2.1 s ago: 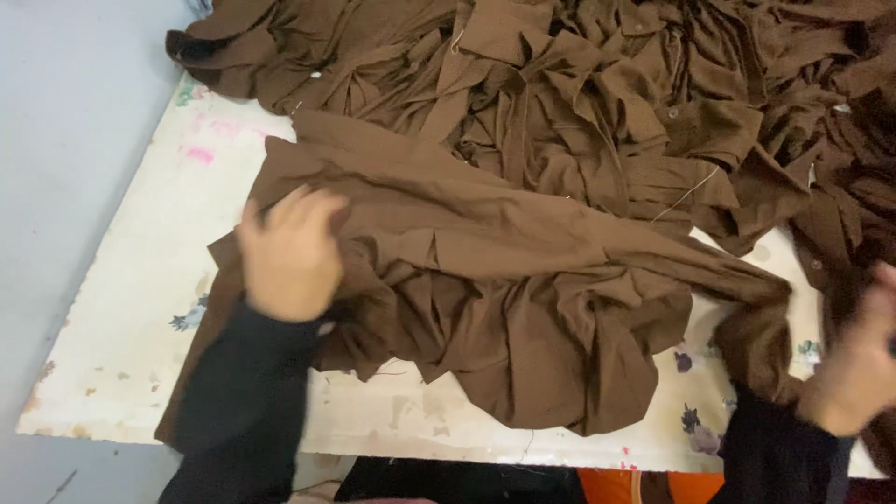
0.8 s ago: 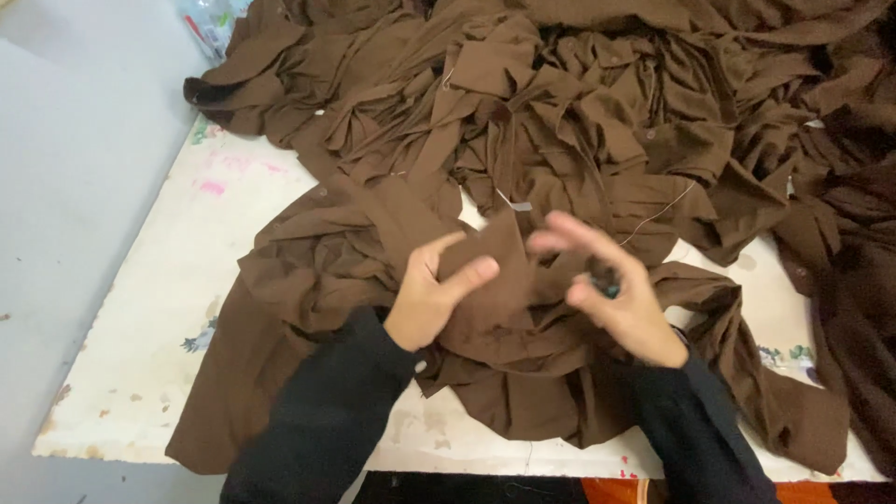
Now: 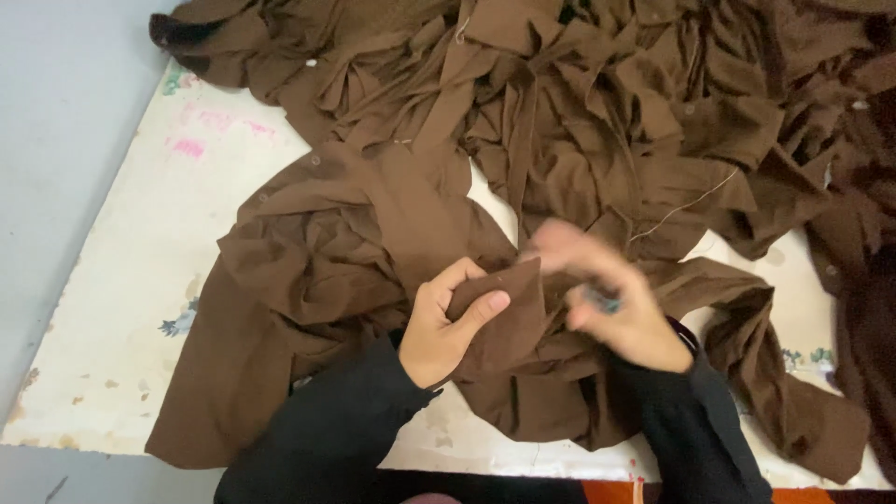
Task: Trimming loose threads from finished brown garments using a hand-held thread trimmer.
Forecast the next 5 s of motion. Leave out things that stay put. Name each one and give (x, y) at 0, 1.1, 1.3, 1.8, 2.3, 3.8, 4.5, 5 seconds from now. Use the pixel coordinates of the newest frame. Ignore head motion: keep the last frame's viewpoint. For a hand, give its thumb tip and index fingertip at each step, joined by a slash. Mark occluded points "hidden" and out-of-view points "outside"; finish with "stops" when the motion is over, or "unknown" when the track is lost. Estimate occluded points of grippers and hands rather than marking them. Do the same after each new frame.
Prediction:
brown button-up shirt: (455, 301) (427, 285) (429, 285) (424, 285) (421, 280) (402, 284) stops
teal and black thread trimmer: (602, 298) (562, 298) (553, 297) (547, 297) (535, 304) (582, 289) (582, 311) (575, 354)
left hand: (504, 293)/(485, 308) (458, 276)/(462, 294) (468, 281)/(469, 297) (466, 281)/(469, 299) (480, 295)/(488, 280) (424, 274)/(456, 243) (427, 277)/(441, 276) (427, 273)/(436, 272)
right hand: (565, 314)/(538, 270) (543, 299)/(555, 263) (534, 297)/(541, 275) (537, 297)/(545, 281) (527, 270)/(489, 270) (524, 292)/(531, 263) (529, 318)/(532, 279) (531, 324)/(527, 357)

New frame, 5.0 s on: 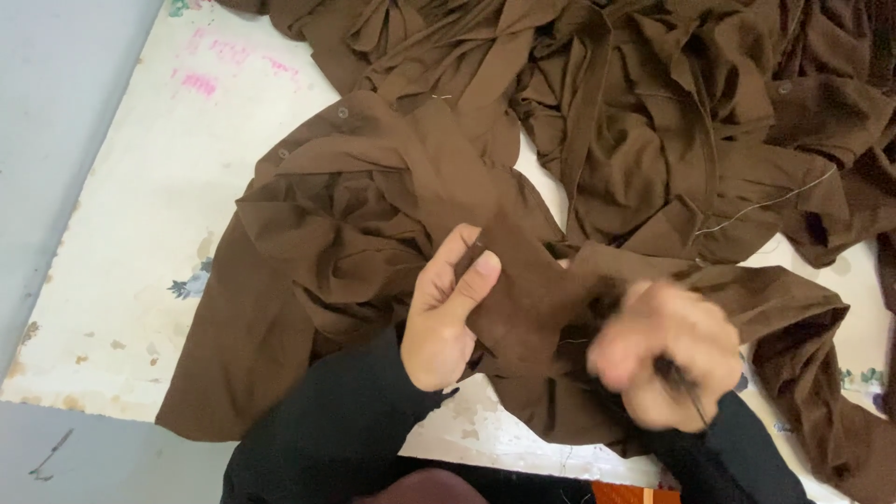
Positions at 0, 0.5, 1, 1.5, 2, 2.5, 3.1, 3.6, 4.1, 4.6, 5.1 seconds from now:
brown button-up shirt: (455, 273) (453, 273) (453, 272) (476, 279) (490, 283) (480, 283) (480, 281) (486, 288) (488, 283) (534, 317) (509, 350)
teal and black thread trimmer: (680, 385) (584, 312) (604, 287) (677, 279) (666, 322) (664, 308) (720, 302) (736, 270) (653, 284) outside (752, 380)
left hand: (491, 261)/(498, 259) (485, 258)/(492, 256) (492, 264)/(501, 258) (483, 260)/(504, 231) (545, 301)/(511, 309) (529, 294)/(513, 283) (533, 295)/(528, 269) (545, 289)/(495, 311) (556, 301)/(514, 313) (525, 181)/(507, 180) (482, 316)/(441, 307)
right hand: (626, 342)/(610, 377) (586, 300)/(595, 297) (564, 282)/(575, 271) (616, 288)/(608, 225) (641, 301)/(604, 303) (623, 325)/(653, 290) (689, 336)/(715, 259) (680, 215)/(697, 197) (582, 287)/(586, 200) outside (710, 335)/(732, 369)

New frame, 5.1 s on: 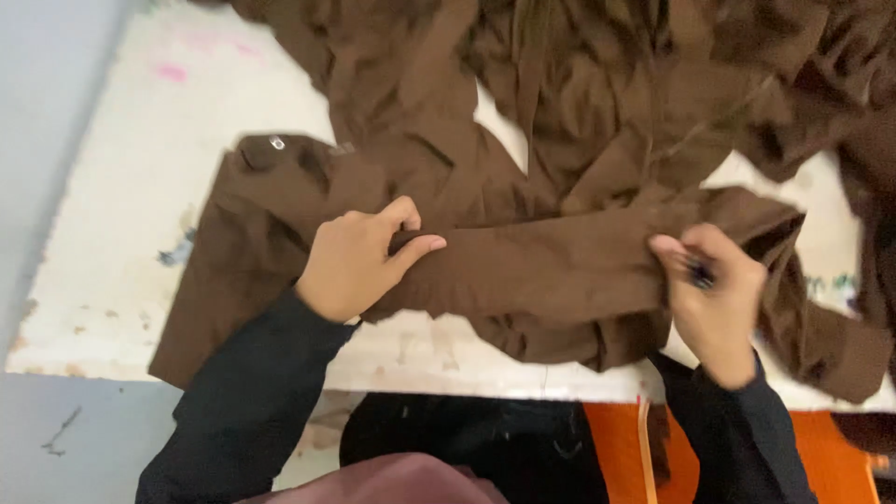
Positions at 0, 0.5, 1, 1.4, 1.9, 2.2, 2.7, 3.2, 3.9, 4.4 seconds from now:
brown button-up shirt: (469, 273) (455, 267) (465, 236) (461, 228) (452, 238) (454, 236) (453, 237) (451, 237) (454, 236) (466, 232)
teal and black thread trimmer: (697, 273) (649, 292) (653, 297) (684, 285) (583, 253) (583, 261) (568, 280) (567, 281) (584, 260) (681, 216)
left hand: (438, 241)/(401, 238) (546, 297)/(538, 314) (534, 260)/(515, 266) (547, 252)/(524, 264) (542, 339)/(551, 303) (543, 295)/(526, 302) (532, 281)/(526, 292) (534, 283)/(528, 295) (517, 262)/(499, 265) (494, 227)/(479, 219)
right hand: (657, 238)/(679, 266) (622, 264)/(638, 289) (624, 267)/(652, 298) (662, 245)/(695, 233) (591, 246)/(554, 216) (561, 252)/(548, 233) (551, 296)/(546, 282) (544, 299)/(546, 293) (551, 256)/(553, 231) (649, 191)/(651, 200)

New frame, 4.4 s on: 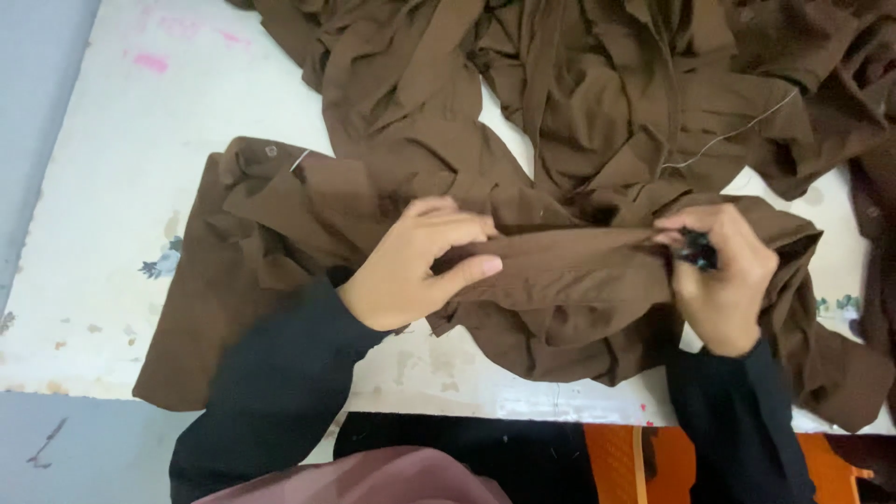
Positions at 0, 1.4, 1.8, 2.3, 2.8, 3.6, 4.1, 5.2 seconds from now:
brown button-up shirt: (469, 259) (449, 236) (449, 240) (446, 245) (451, 254) (444, 254) (452, 254) (458, 255)
teal and black thread trimmer: (694, 249) (575, 269) (567, 266) (591, 369) (605, 253) (616, 341) (549, 278) (558, 276)
left hand: (500, 264)/(484, 249) (489, 233)/(469, 256) (490, 236)/(487, 261) (483, 226)/(480, 249) (468, 244)/(441, 243) (486, 239)/(455, 262) (487, 237)/(450, 258) (491, 238)/(465, 270)
right hand: (661, 220)/(664, 231) (554, 289)/(558, 261) (544, 280)/(542, 266) (539, 372)/(553, 373) (562, 232)/(576, 245) (570, 334)/(587, 338) (530, 295)/(531, 273) (540, 291)/(535, 266)

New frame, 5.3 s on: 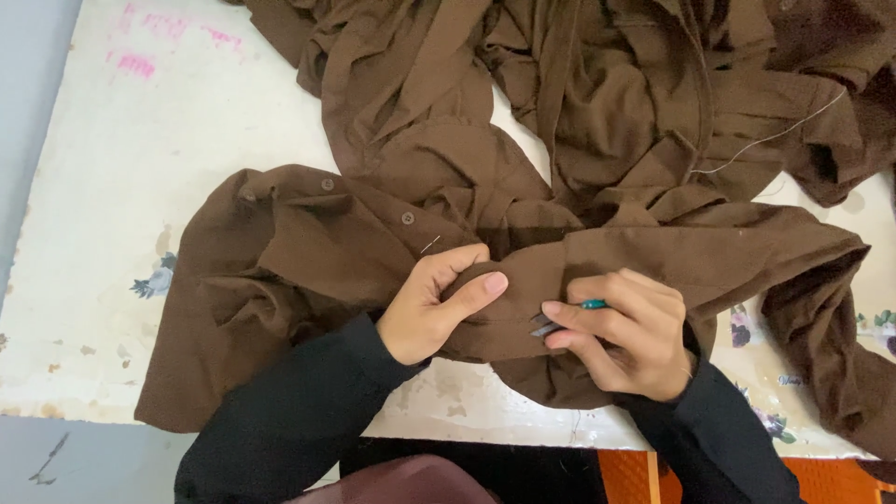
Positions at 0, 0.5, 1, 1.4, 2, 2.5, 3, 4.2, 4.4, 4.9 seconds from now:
brown button-up shirt: (465, 290) (463, 290) (470, 297) (471, 298) (472, 295) (487, 306) (498, 277) (507, 296) (508, 307) (477, 331)
teal and black thread trimmer: (570, 316) (583, 358) (578, 389) (623, 332) (577, 325) (609, 319) (820, 285) (748, 267) (780, 267) (593, 319)
left hand: (502, 271)/(473, 304) (501, 274)/(455, 294) (499, 267)/(488, 296) (497, 266)/(482, 295) (499, 267)/(488, 294) (529, 312)/(507, 318) (414, 214)/(418, 209) (518, 284)/(516, 236) (532, 291)/(520, 275) (549, 290)/(527, 292)
right hand: (549, 326)/(546, 305) (545, 402)/(556, 334) (537, 345)/(528, 339) (582, 391)/(585, 285) (553, 339)/(550, 316) (547, 354)/(594, 212) (776, 260)/(756, 266) (688, 235)/(693, 216) (760, 203)/(762, 185) (549, 261)/(531, 280)

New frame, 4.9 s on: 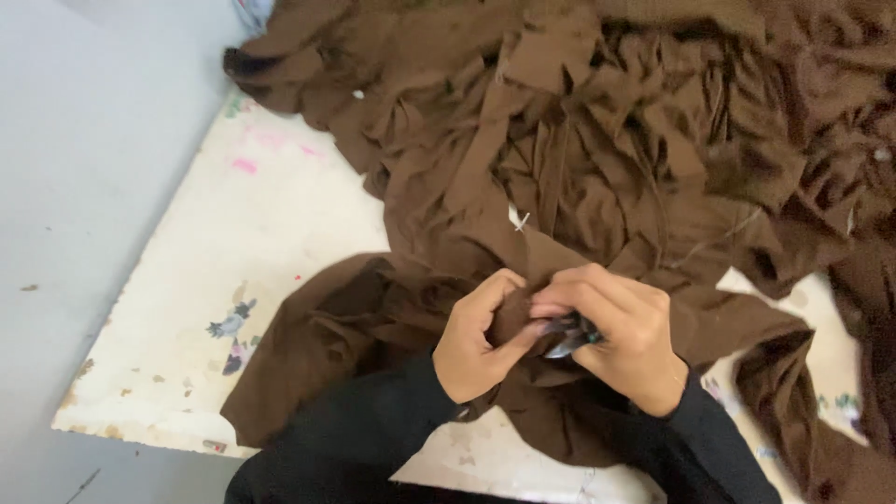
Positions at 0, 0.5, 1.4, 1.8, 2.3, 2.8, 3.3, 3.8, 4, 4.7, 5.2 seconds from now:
brown button-up shirt: (497, 343) (562, 355) (572, 360) (570, 364) (575, 372) (576, 367) (578, 371) (578, 376) stops
teal and black thread trimmer: (573, 336) (775, 366) (757, 315) (864, 306) (810, 320) (783, 304) (742, 301) (735, 294) (748, 317) (734, 378) (663, 326)
left hand: (544, 315)/(530, 318) (622, 309)/(626, 275) (628, 322)/(598, 347) (618, 318)/(608, 325) (616, 313)/(605, 321) (595, 293)/(566, 318) (601, 302)/(576, 321) (610, 312)/(585, 331) (607, 314)/(603, 315) (595, 317)/(583, 339) (584, 311)/(573, 326)
right hand: (544, 299)/(533, 309) (828, 403)/(679, 365) (687, 271)/(678, 290) (808, 261)/(779, 257) (698, 312)/(719, 253) (770, 316)/(762, 285) (690, 288)/(739, 265) (714, 287)/(747, 282) (679, 309)/(669, 293) (694, 342)/(659, 367) (635, 330)/(656, 297)

